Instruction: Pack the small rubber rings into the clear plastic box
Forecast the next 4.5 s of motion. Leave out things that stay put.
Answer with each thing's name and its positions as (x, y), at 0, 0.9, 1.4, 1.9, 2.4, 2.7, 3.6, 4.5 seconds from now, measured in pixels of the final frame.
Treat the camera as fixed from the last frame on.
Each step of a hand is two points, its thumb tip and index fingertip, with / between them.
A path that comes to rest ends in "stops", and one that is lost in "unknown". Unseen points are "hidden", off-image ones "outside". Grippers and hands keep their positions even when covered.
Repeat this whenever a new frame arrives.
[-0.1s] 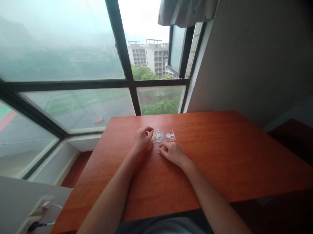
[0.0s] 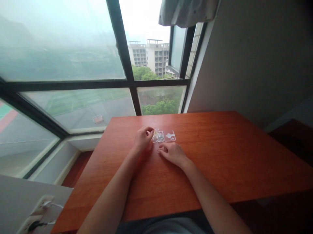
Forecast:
small rubber ring: (158, 151) (159, 152) (163, 140) (163, 137) hidden hidden hidden hidden
small rubber ring: (163, 153) (163, 153) (163, 153) (163, 153) (163, 153) (164, 154) (166, 144) (163, 136)
left hand: (153, 132)/(154, 132) (153, 133)/(155, 133) (161, 138)/(162, 138) (161, 134)/(161, 135) (155, 132)/(156, 131) (155, 133)/(157, 132) (160, 135)/(161, 136) (160, 132)/(160, 132)
right hand: (160, 151)/(160, 149) (160, 153)/(160, 151) (165, 142)/(165, 142) (167, 141)/(168, 140) (166, 149)/(166, 149) (164, 155)/(166, 152) (167, 144)/(167, 145) (169, 140)/(169, 139)

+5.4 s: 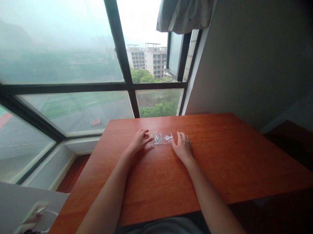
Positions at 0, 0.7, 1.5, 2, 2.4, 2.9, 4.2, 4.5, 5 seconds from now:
clear plastic box with lid: (161, 139) (159, 140) (160, 140) (160, 139) (161, 139) (161, 139) (163, 142) (165, 140) (186, 132)
left hand: (153, 138)/(151, 132) (158, 147)/(157, 133) (159, 146)/(158, 133) (158, 146)/(159, 134) (158, 146)/(159, 134) (158, 146)/(159, 133) (161, 148)/(161, 136) (161, 142)/(160, 137) (159, 141)/(160, 139)
right hand: (173, 140)/(177, 133) (164, 148)/(163, 135) (165, 148)/(157, 141) (167, 151)/(156, 144) (164, 151)/(155, 145) (164, 152)/(156, 143) (161, 149)/(168, 135) (162, 147)/(169, 136) (184, 135)/(192, 130)

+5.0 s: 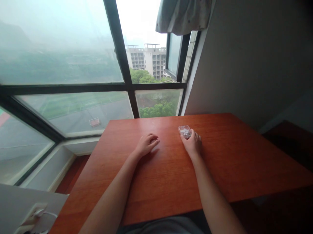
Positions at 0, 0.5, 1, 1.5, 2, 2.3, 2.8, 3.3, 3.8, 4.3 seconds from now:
left hand: (159, 141)/(159, 140) (159, 142)/(159, 140) (159, 144)/(161, 141) (159, 146)/(162, 147) stops
right hand: (183, 135)/(191, 130) (184, 137)/(192, 130) (161, 147)/(159, 148) (163, 150)/(159, 144) stops

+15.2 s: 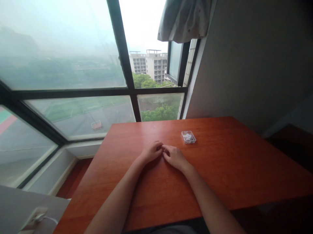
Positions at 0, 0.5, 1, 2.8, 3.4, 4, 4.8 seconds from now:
clear plastic box with lid: (189, 137) (189, 137) (189, 137) (164, 146) (165, 146) (164, 146) (142, 139)
right hand: (164, 153)/(160, 148) (165, 153)/(161, 148) (166, 150)/(162, 147) (163, 151)/(164, 138) stops

